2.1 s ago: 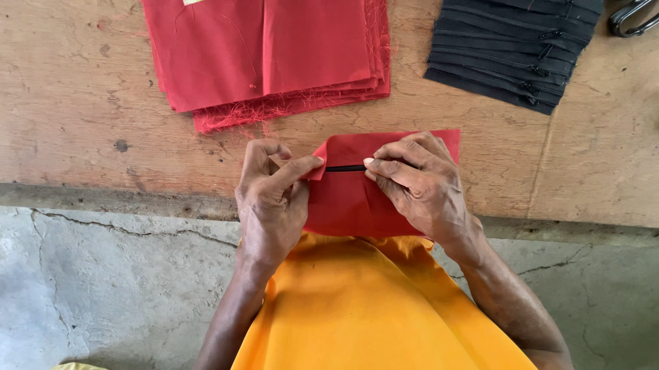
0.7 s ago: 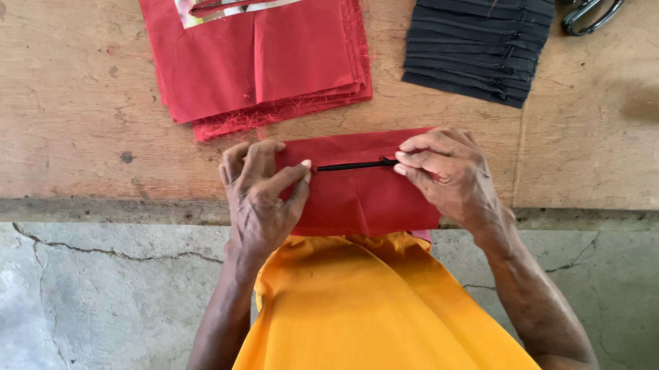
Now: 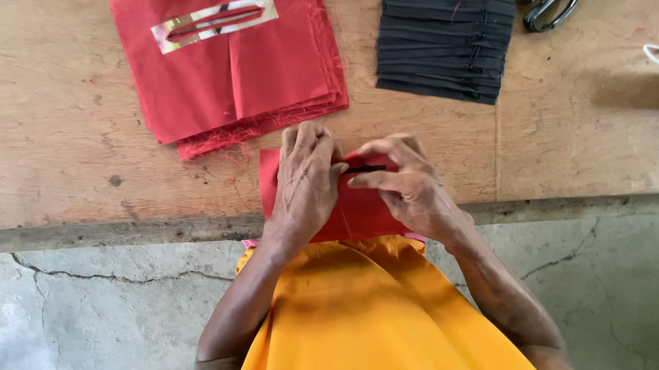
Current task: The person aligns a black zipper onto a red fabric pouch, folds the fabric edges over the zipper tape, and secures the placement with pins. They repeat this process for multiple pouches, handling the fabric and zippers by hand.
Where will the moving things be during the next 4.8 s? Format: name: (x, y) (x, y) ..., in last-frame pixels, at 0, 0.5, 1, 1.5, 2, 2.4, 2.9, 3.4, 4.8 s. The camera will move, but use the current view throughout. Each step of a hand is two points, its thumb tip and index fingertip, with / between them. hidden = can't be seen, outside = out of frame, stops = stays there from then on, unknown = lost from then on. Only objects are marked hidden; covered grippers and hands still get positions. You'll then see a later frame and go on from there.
red fabric panel with attached zipper: (345, 195) (372, 195) (401, 245) (413, 273) (467, 301) (451, 272) (411, 182) (387, 154) outside
stack of black zippers: (443, 47) (443, 47) (443, 47) (443, 47) (443, 47) (443, 47) (443, 47) (443, 47) (426, 41)
left hand: (342, 169)/(339, 152) (357, 188)/(354, 154) (359, 200)/(378, 186) (386, 228)/(375, 211) (361, 228)/(358, 218) (376, 205)/(398, 195) (311, 138)/(299, 136) (306, 95)/(292, 78) (401, 7)/outside
right hand: (372, 186)/(351, 184) (387, 182)/(386, 162) (392, 198)/(385, 184) (398, 212)/(389, 199) (463, 210)/(456, 193) (427, 194)/(430, 181) (444, 147)/(444, 127) (438, 131)/(438, 120) outside

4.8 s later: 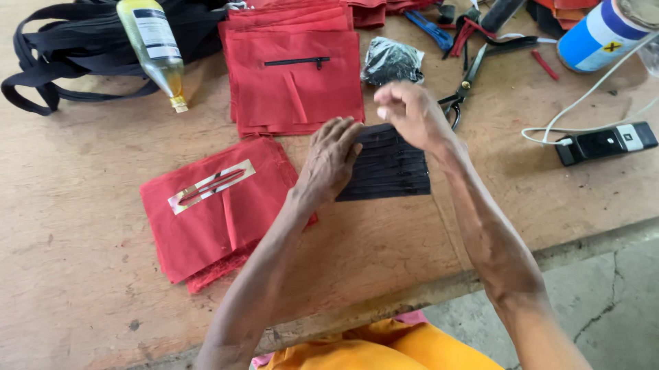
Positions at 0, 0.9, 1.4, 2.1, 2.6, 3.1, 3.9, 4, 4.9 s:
single black zipper: hidden hidden hidden hidden (394, 175) (411, 174) (426, 121) (414, 133) (379, 170)
stack of black zippers: (383, 162) (383, 173) (386, 176) (386, 182) (386, 187) (386, 189) (377, 184) stops
left hand: (359, 145)/(359, 121) (366, 146)/(364, 122) (335, 139)/(330, 127) (366, 161)/(368, 147) (391, 185)/(388, 163) (385, 187)/(385, 175) (358, 185)/(353, 130) (351, 169)/(339, 138) (378, 170)/(366, 167)
right hand: (379, 112)/(379, 100) (396, 141)/(394, 133) (412, 191)/(411, 177) (402, 166)/(399, 144) (402, 179)/(408, 164) (433, 147)/(433, 151) (450, 127)/(451, 111) (430, 132)/(430, 115) (394, 163)/(388, 151)

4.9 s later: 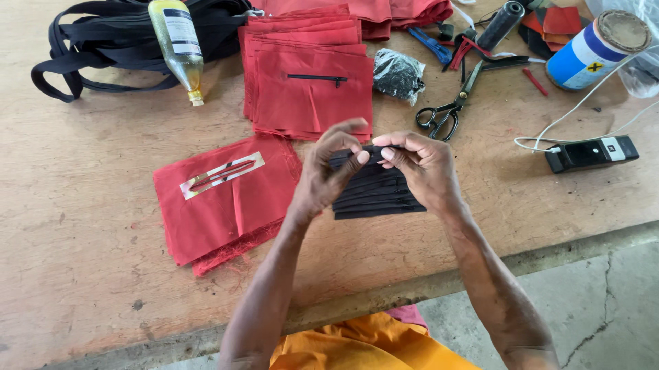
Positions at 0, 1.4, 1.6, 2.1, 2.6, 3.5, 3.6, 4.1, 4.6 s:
single black zipper: (371, 155) (335, 249) (334, 247) (334, 250) (333, 248) (327, 265) stops
red fabric panel with slit: (229, 198) (229, 198) (229, 198) (229, 198) (229, 198) (229, 198) (229, 198) (205, 199) (196, 204)
left hand: (370, 155)/(359, 152) (306, 251)/(307, 243) (335, 250)/(334, 242) (337, 250)/(338, 241) (330, 254)/(334, 238) (277, 213)/(276, 200) (268, 204)/(263, 187) (290, 214)/(277, 195) (243, 188)/(242, 187)
right hand: (383, 151)/(378, 140) (366, 241)/(368, 228) (366, 241)/(371, 225) (367, 241)/(370, 228) (370, 239)/(371, 226) (343, 214)/(338, 203) (325, 203)/(318, 188) (295, 189)/(289, 174) (292, 186)/(285, 174)

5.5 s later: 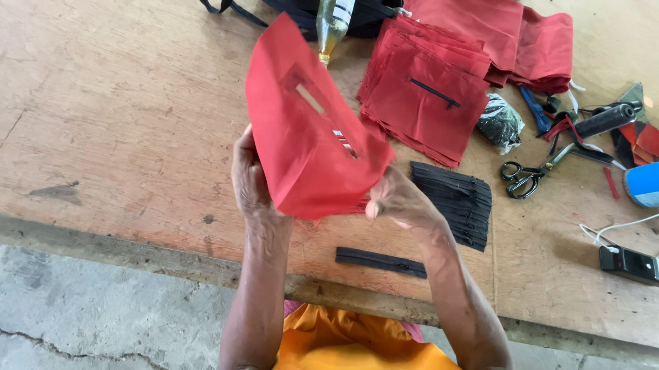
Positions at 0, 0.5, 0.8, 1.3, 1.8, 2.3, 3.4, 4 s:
red fabric panel with slit: (314, 139) (373, 171) (412, 185) (436, 205) (403, 311) (381, 288) stops
left hand: (274, 141)/(271, 124) (322, 157)/(301, 149) (362, 182)/(375, 160) (401, 200)/(405, 187) (373, 271)/(372, 254) (339, 264)/(343, 258) (337, 266)/(334, 259) (333, 270)/(334, 264)
right hand: (363, 210)/(346, 140) (425, 190)/(427, 168) (455, 198)/(462, 186) (489, 216)/(495, 212) (455, 291)/(460, 286) (431, 280)/(438, 275) stops

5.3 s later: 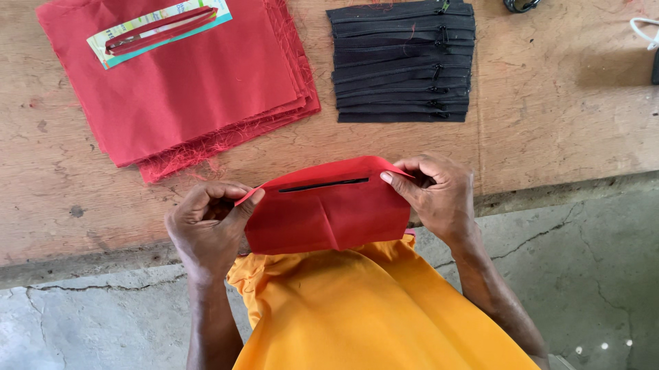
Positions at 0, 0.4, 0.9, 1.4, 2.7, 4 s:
left hand: (255, 194)/(241, 195) (255, 192)/(241, 195) (256, 193)/(242, 195) (256, 193)/(241, 196) (272, 194)/(248, 179) (273, 193)/(249, 176)
right hand: (386, 176)/(394, 167) (385, 175)/(393, 165) (381, 178)/(403, 180) (380, 173)/(400, 175) (376, 177)/(386, 171) (379, 172)/(389, 174)

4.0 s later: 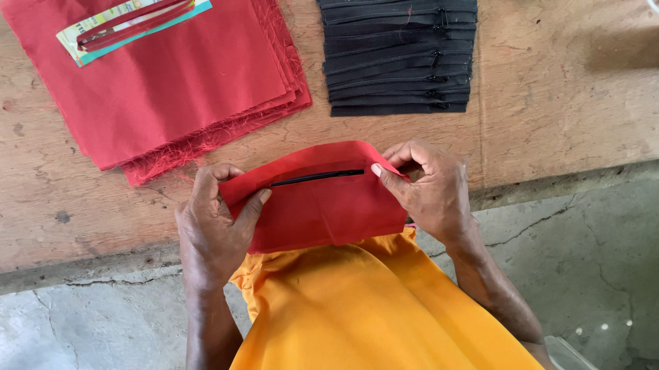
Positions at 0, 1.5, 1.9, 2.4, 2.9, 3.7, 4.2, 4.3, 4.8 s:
single black zipper: (317, 178) (316, 179) (314, 182) (312, 180) (309, 178) (309, 176) (301, 177) stops
left hand: (266, 191)/(241, 174) (266, 191)/(238, 172) (264, 194)/(241, 179) (264, 194)/(242, 179) (259, 192)/(241, 177) (257, 190)/(226, 155) (256, 188)/(223, 153) (256, 188)/(222, 151) (258, 184)/(239, 147)
right hand: (377, 167)/(387, 169) (365, 181)/(361, 171) (362, 182)/(358, 172) (345, 181)/(343, 175) (337, 180)/(335, 173) (325, 179)/(322, 172) (311, 184)/(307, 175) stops

